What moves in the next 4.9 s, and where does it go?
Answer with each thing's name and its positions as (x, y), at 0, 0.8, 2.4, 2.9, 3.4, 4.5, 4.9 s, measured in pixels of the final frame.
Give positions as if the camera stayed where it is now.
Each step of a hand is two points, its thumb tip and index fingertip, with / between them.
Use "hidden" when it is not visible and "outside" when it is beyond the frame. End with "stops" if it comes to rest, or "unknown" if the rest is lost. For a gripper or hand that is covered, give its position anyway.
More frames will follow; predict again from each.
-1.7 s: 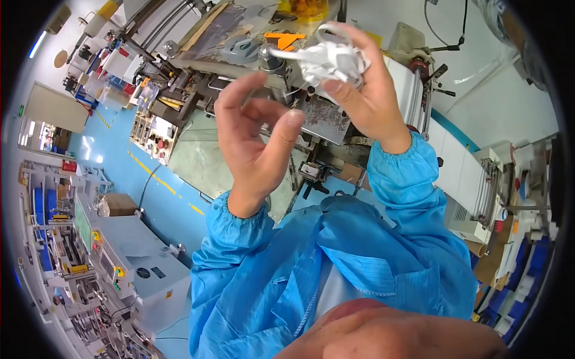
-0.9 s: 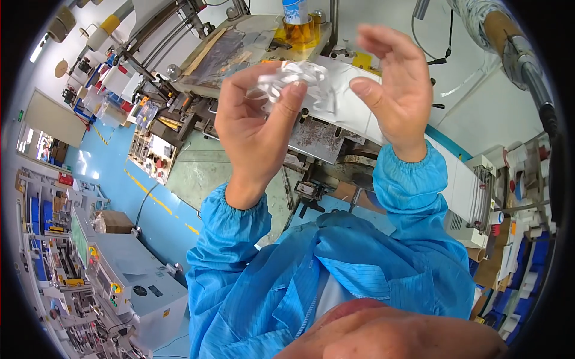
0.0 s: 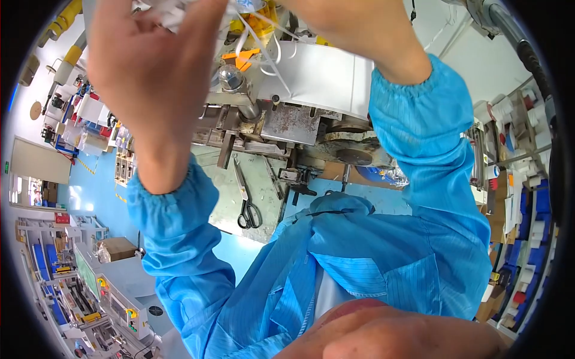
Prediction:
tangled wad of white trim strips: (169, 13) hidden (68, 69) (38, 113) (21, 150) (273, 116) (280, 119)
left hand: outside (83, 19)/outside (64, 100)/(75, 55) unknown

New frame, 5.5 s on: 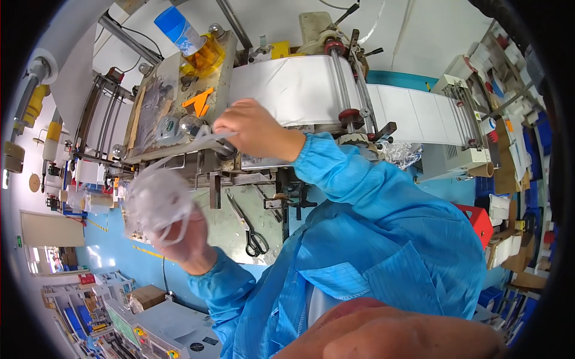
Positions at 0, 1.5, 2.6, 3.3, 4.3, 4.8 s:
tangled wad of white trim strips: (159, 199) (283, 118) (232, 162) (135, 187) (256, 157) (273, 168)
left hand: (151, 222)/(141, 185) (259, 178)/(244, 148) (222, 178)/(224, 151) (140, 208)/(106, 180) (242, 168)/(240, 144) (273, 188)/(261, 160)
right hand: (226, 133)/(220, 129) (294, 119)/(292, 106) (258, 146)/(240, 108) (237, 151)/(234, 139) (271, 143)/(259, 135) (269, 151)/(257, 146)

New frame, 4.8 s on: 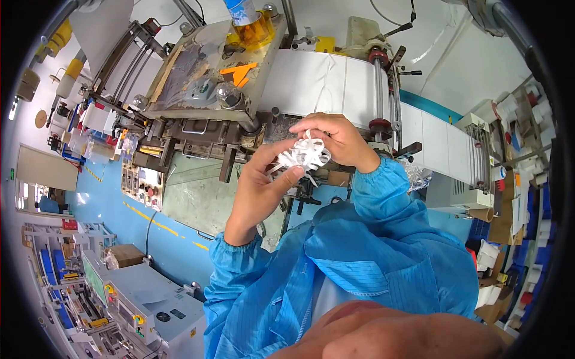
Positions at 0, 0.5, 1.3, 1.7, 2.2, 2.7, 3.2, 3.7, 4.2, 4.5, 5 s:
tangled wad of white trim strips: (305, 154) (269, 135) (209, 60) (304, 131) (283, 123) (288, 120) (277, 125) (187, 138) (158, 195) (220, 148) (265, 146)
left hand: (300, 174)/(296, 143) (251, 155)/(258, 120) (216, 80)/(200, 61) (290, 137)/(294, 110) (266, 126)/(273, 107) (269, 121)/(275, 103) (258, 127)/(264, 109) (166, 158)/(172, 117) (145, 224)/(129, 171) (214, 149)/(206, 139) (250, 159)/(246, 137)
right hand: (306, 137)/(295, 129) (315, 128)/(276, 95) (292, 115)/(287, 108) (297, 145)/(286, 126) (468, 141)/(475, 59) (496, 143)/(518, 78) unknown

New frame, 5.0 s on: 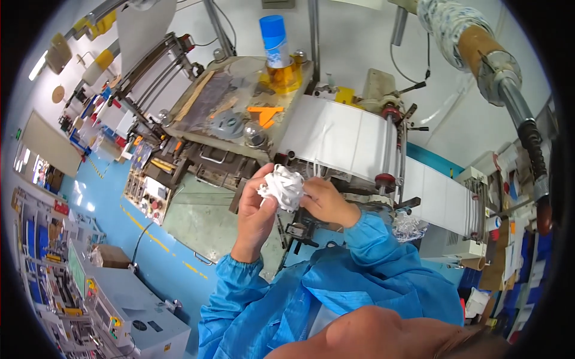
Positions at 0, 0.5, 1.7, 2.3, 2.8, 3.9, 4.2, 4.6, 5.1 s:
tangled wad of white trim strips: (283, 188) (297, 182) (295, 177) (310, 143) (324, 110) (291, 157) (283, 167) (304, 131) (325, 148)
left hand: (271, 198)/(269, 178) (285, 193)/(282, 175) (286, 178)/(302, 162) (276, 119)/(276, 107) (326, 115)/(311, 105) (209, 135)/(194, 126) (288, 174)/(283, 153) (300, 138)/(308, 122) (325, 147)/(326, 132)
right hand: (299, 199)/(295, 185) (315, 187)/(312, 153) (296, 175)/(292, 160) (414, 244)/(415, 232) (440, 248)/(438, 244) (404, 256)/(401, 250) (443, 250)/(443, 245) (497, 230)/(496, 228) (484, 224)/(481, 225)

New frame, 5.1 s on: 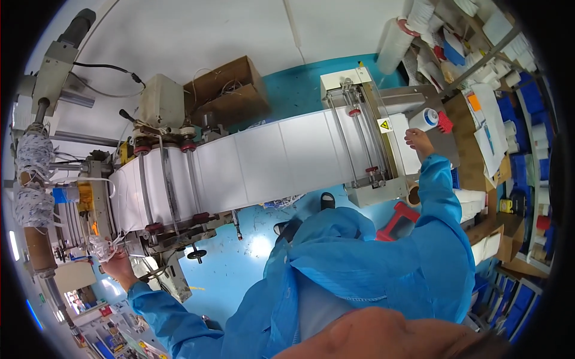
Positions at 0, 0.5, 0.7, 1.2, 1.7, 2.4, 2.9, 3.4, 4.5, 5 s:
tangled wad of white trim strips: (104, 249) (107, 241) (103, 242) (72, 275) (77, 296) (69, 285) (66, 284) hidden hidden hidden
glossy white cut sheet: hidden hidden hidden (406, 128) (410, 128) (401, 113) (395, 103) (377, 92) (441, 148) (438, 123)
left hand: (102, 251)/(100, 239) (102, 247)/(107, 235) (96, 250)/(102, 237) (70, 282)/(71, 271) (84, 295)/(83, 293) (72, 286)/(70, 276) (70, 289)/(68, 277) (83, 311)/(74, 303) unknown
right hand: (407, 131)/(406, 131) (406, 123)/(405, 123) (405, 122)/(404, 122) (415, 124)/(413, 128) (421, 129)/(422, 123) (443, 131)/(442, 121) (442, 128)/(441, 117) (428, 124)/(430, 106) (402, 126)/(386, 107) (457, 124)/(455, 121)

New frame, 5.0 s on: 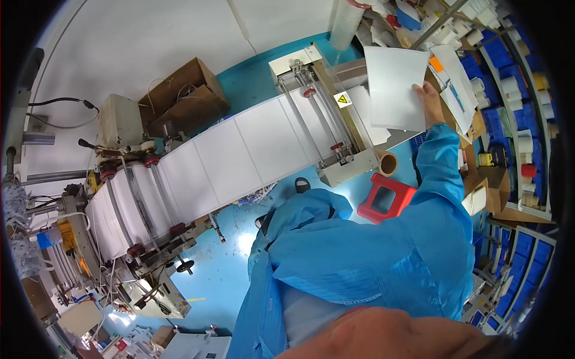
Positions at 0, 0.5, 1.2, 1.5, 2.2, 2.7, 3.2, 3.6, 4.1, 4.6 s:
tangled wad of white trim strips: hidden (92, 339) outside hidden outside outside outside (134, 350) outside (110, 332)
glossy white cut sheet: (396, 88) (376, 104) hidden hidden hidden hidden hidden hidden hidden hidden
left hand: (94, 350)/(85, 351) (97, 337)/(77, 332) unknown
right hand: (415, 85)/(413, 84) (397, 94)/(399, 90) (203, 190)/(195, 178) (147, 298)/(138, 289) (117, 201)/(114, 196) (115, 190)/(110, 186) (109, 224)/(95, 212) (117, 288)/(108, 281) (107, 313)/(105, 312) (104, 305)/(102, 305)

